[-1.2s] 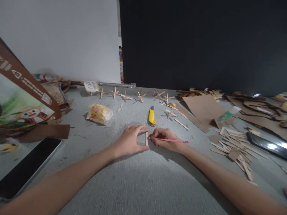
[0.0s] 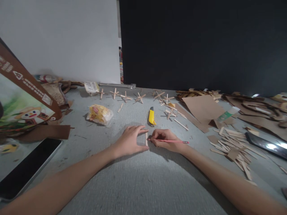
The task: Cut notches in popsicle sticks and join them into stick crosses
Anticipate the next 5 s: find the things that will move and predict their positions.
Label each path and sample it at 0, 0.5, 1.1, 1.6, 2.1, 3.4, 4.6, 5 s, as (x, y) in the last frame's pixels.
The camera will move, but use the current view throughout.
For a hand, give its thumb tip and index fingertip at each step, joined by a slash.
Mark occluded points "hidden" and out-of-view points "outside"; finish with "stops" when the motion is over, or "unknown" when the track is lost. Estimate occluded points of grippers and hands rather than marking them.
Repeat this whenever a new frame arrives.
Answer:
pink pencil: (168, 141) (168, 141) (169, 141) (169, 141) (169, 141) (168, 141) (157, 135) (157, 136)
wooden popsicle stick: (147, 139) (146, 139) (147, 139) (147, 140) (146, 139) (147, 139) (143, 134) (142, 132)
left hand: (148, 148)/(149, 131) (148, 148)/(149, 130) (148, 148)/(149, 131) (148, 148)/(149, 130) (148, 148)/(149, 131) (148, 148)/(149, 130) (142, 141)/(149, 125) (142, 140)/(145, 123)
right hand: (152, 143)/(155, 143) (151, 143)/(155, 143) (151, 143)/(155, 144) (151, 143)/(155, 143) (152, 143)/(155, 143) (151, 143)/(155, 143) (162, 129)/(156, 120) (162, 128)/(154, 126)

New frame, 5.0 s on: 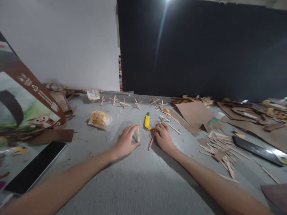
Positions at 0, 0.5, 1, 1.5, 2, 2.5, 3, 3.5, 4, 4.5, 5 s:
pink pencil: (152, 140) (156, 129) stops
yellow utility knife: (147, 122) (147, 122) (147, 121) (145, 124) (147, 125) (148, 125) (148, 125) (151, 124) (163, 126) (161, 135) (162, 142)
wooden popsicle stick: (139, 136) (139, 137) (140, 140) (144, 138) (142, 142) (141, 139) (141, 142) (142, 141) (142, 141) (144, 140) (145, 140)
left hand: (139, 143)/(141, 127) (141, 146)/(140, 131) (142, 144)/(143, 139) (139, 142)/(144, 138) (139, 139)/(138, 143) (137, 137)/(138, 139) (138, 137)/(137, 141) (138, 140)/(140, 142) (144, 154)/(145, 144) (143, 153)/(150, 145) (143, 153)/(151, 145)
right hand: (157, 132)/(150, 131) (147, 134)/(144, 128) (146, 135)/(142, 128) (147, 133)/(144, 125) (155, 129)/(149, 124) (152, 129)/(150, 125) (153, 128)/(151, 125) (154, 127)/(153, 125) (167, 126)/(163, 125) (163, 135)/(160, 132) (153, 137)/(150, 141)

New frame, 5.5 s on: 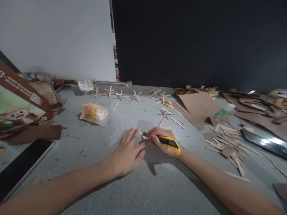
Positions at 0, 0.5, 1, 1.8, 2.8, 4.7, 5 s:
yellow utility knife: (163, 140) (162, 145) (164, 140) (163, 140) (163, 139) hidden (160, 130)
wooden popsicle stick: (143, 136) (143, 136) (144, 137) (143, 137) (144, 137) (146, 142) (146, 140)
left hand: (143, 151)/(150, 142) (143, 152)/(148, 144) (141, 152)/(149, 142) (141, 151)/(150, 141) (141, 152)/(150, 141) (165, 123)/(184, 116) (158, 124)/(174, 116)

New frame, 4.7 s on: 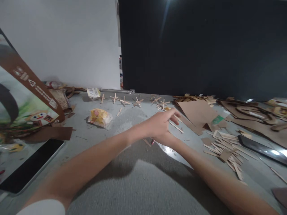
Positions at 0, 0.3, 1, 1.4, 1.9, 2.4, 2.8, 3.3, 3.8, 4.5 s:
yellow utility knife: hidden (161, 133) (156, 122) (160, 123) (162, 128) (162, 129) (171, 128) (160, 132) (150, 130) (147, 135)
wooden popsicle stick: (148, 143) (147, 141) (147, 135) (147, 137) (147, 135) (147, 135) (147, 128) (143, 124) (136, 120) (138, 117)
left hand: (164, 126)/(181, 120) (158, 127)/(173, 120) (130, 123)/(134, 120) (130, 125)/(135, 122) (131, 125)/(135, 123) (130, 125)/(135, 123) (135, 125)/(139, 123) (149, 132)/(144, 123) (144, 126)/(138, 118) (140, 123)/(139, 117)

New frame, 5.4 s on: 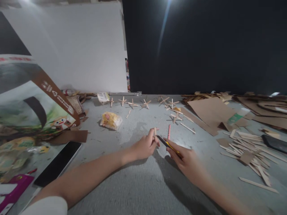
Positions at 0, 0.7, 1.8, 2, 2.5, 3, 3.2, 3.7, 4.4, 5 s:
yellow utility knife: (170, 147) (168, 148) (165, 150) (167, 150) (166, 149) (164, 148) (164, 147) (165, 148) stops

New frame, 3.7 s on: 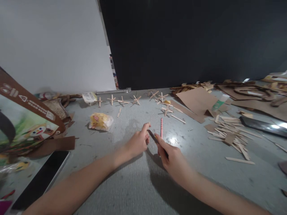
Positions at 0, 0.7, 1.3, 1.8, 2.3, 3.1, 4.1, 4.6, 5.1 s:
left hand: (147, 138)/(152, 128) (148, 139)/(153, 129) (149, 139)/(152, 127) (149, 140)/(153, 128) (149, 143)/(152, 128) (150, 144)/(152, 128) (150, 142)/(154, 129) (150, 142)/(154, 127) (150, 144)/(155, 130)

